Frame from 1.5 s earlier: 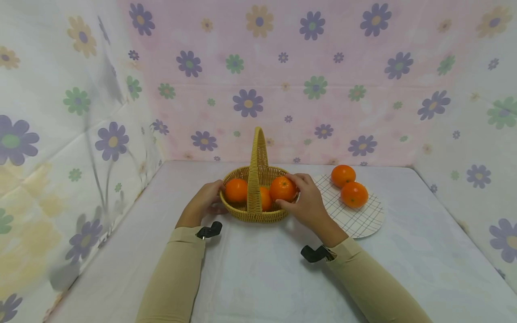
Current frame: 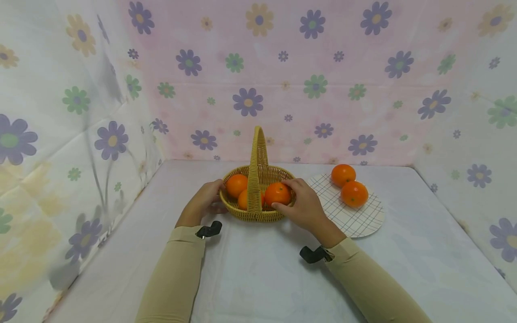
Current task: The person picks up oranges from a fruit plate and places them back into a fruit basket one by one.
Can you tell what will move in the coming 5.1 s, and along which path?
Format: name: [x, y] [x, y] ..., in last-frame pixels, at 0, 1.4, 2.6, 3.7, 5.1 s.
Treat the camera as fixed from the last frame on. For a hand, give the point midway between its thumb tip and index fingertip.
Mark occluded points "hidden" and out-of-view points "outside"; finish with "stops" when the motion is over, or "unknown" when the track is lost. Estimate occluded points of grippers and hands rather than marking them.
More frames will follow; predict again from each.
orange: [278, 195] [271, 200] stops
orange: [237, 186] [248, 178] [274, 183] stops
orange: [250, 199] [244, 199] [238, 197] stops
right hand: [271, 194] [271, 197] [275, 196] [288, 186] [336, 181]

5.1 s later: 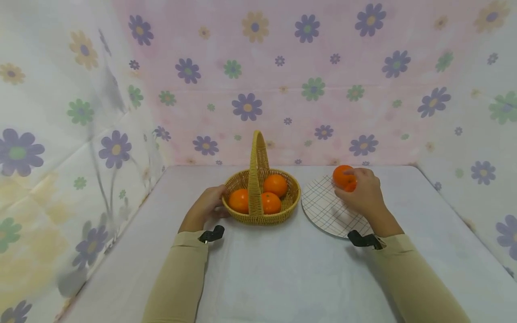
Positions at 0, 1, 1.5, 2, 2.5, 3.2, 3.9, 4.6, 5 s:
orange: [351, 188] [355, 193] [354, 193] [351, 191] [348, 180] [332, 180] [317, 181] [294, 180] [290, 182]
right hand: [336, 182] [344, 193] [345, 195] [345, 191] [341, 181] [328, 179] [314, 183] [291, 180] [286, 181]

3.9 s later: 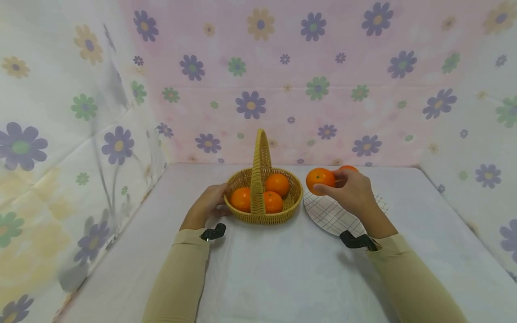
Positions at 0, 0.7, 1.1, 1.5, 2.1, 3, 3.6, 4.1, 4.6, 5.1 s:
orange: [320, 181] [298, 180] [293, 182] [290, 183] [287, 186] [284, 186] [282, 188] stops
orange: [277, 185] [277, 185] [277, 185] [277, 185] [268, 183] stops
right hand: [317, 183] [294, 180] [289, 181] [286, 181] [284, 184] [281, 184] [279, 186] [279, 188] [286, 181] [313, 172]

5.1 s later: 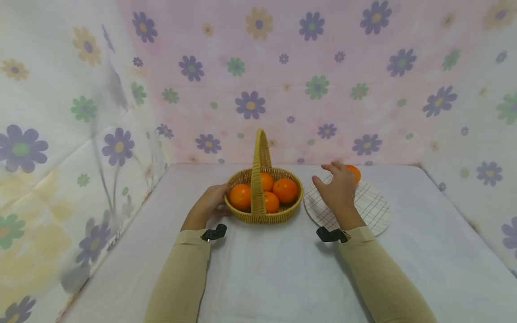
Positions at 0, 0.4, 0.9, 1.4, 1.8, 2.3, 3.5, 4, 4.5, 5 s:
orange: [352, 174] [352, 174] [352, 174] [348, 177] [349, 177] [349, 177] [332, 169] [322, 169] [307, 176] [296, 181]
right hand: [313, 171] [334, 165] [344, 169] [345, 173] [345, 175] [348, 174] [328, 163] [319, 163] [302, 170] [290, 176]

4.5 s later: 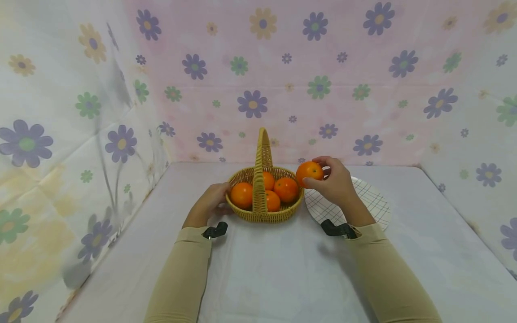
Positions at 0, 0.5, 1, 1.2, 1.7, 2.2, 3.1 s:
orange: [309, 175] [299, 180] [293, 182] [293, 183] [291, 185] stops
right hand: [303, 170] [291, 175] [286, 178] [285, 179] [283, 182] stops

